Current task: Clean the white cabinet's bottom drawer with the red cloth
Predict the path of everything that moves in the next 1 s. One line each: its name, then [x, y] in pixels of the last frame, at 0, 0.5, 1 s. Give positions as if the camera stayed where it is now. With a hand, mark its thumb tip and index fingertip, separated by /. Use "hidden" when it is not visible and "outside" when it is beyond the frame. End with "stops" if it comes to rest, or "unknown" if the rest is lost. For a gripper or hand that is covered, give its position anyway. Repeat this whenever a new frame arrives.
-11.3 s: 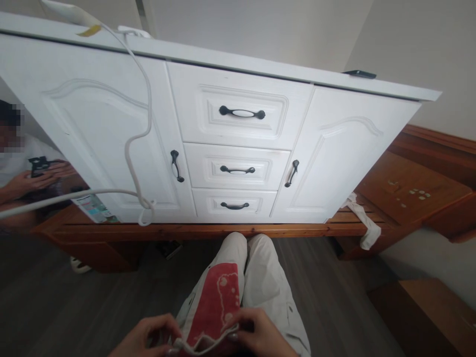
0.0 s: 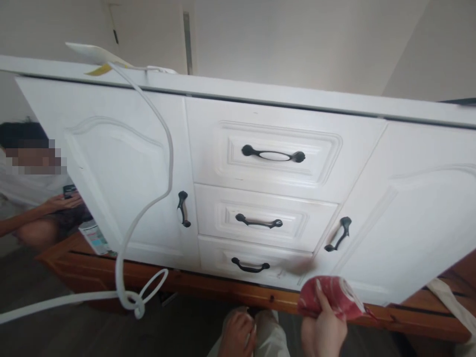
red cloth: [330, 297] [212, 250] [232, 276]
left hand: [250, 333]/[253, 334] [241, 343]/[244, 319] [246, 340]/[250, 323]
right hand: [311, 283]/[324, 289] [207, 263]/[206, 256] [234, 285]/[229, 274]

